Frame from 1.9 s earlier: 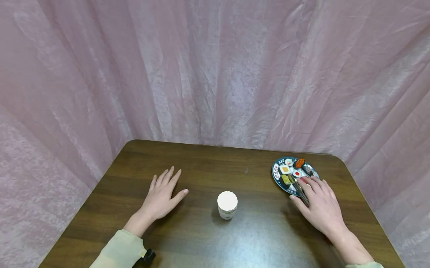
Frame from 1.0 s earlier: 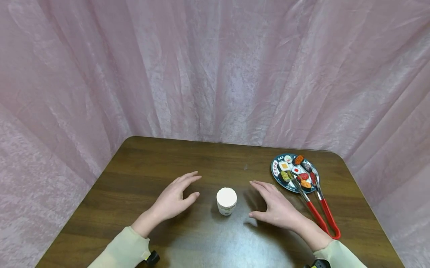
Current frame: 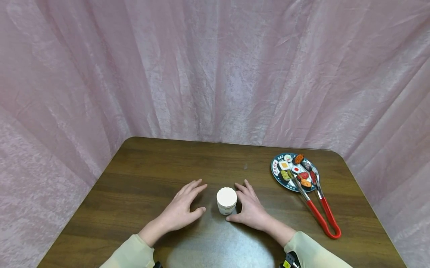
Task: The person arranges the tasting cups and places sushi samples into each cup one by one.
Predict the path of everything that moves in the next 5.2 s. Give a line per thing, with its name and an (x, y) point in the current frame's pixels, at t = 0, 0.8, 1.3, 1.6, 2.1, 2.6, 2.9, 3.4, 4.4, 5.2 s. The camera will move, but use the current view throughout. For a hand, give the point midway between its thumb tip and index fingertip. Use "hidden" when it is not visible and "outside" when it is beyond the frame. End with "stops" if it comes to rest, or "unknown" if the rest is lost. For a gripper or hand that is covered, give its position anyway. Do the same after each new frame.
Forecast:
white patterned paper cup: (226, 198) (232, 196) (239, 193) (239, 193) (239, 193) (240, 192) (240, 190) (219, 171) (178, 154) (178, 154)
stack of paper cups: (226, 203) (232, 201) (239, 198) stops
left hand: (204, 195) (212, 193) (228, 191) (234, 191) (237, 192) (238, 192) (238, 190) (217, 171) (175, 152) (174, 152)
right hand: (225, 207) (229, 202) (235, 199) (235, 199) (235, 198) (235, 198) (235, 198) (235, 200) stops

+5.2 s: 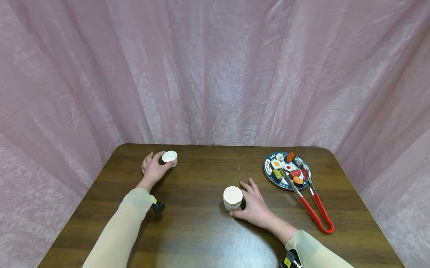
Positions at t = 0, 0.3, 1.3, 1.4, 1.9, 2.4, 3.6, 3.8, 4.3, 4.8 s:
left hand: (167, 157) (166, 155) (168, 150) (174, 152) (197, 164) (214, 183) (230, 194) stops

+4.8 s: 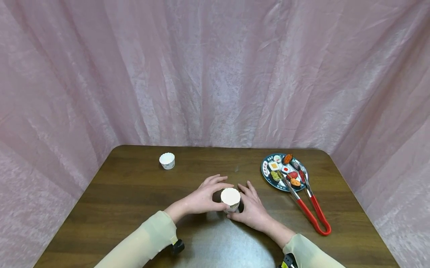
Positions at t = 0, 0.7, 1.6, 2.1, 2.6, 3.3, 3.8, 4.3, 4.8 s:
green paper cup: (230, 198) (229, 198) (230, 197) (230, 196) (230, 194) (215, 179) (199, 171) (188, 162) (187, 162)
left hand: (229, 196) (228, 196) (228, 196) (228, 194) (228, 191) (214, 179) (198, 170) (186, 161) (185, 161)

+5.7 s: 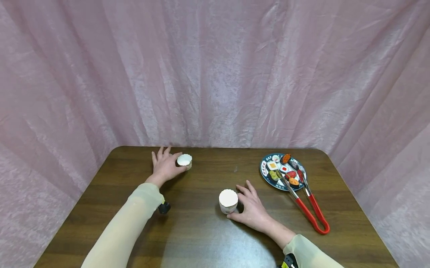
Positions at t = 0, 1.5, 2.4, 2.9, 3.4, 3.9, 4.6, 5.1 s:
pink paper cup: (228, 199) (228, 199) (228, 199) (229, 199) (229, 198) (228, 198) (228, 195) (224, 183)
left hand: (183, 159) (210, 177) (224, 195) (227, 196) (227, 197) (227, 197) (227, 193) (223, 182)

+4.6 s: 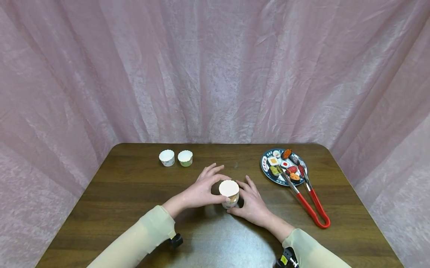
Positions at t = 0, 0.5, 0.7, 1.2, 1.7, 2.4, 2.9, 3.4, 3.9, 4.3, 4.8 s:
pink paper cup: (229, 191) (224, 179) (221, 176) (209, 162) (205, 159) stops
left hand: (228, 189) (223, 178) (220, 174) (208, 161) (204, 158) (203, 158) (202, 157) (201, 154) unknown

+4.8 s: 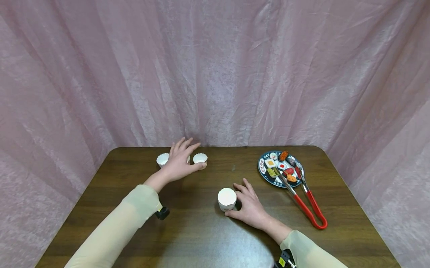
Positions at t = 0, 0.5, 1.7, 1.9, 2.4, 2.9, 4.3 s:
left hand: (201, 153) (205, 160) (225, 195) (226, 197) (227, 197) (227, 195) (226, 192)

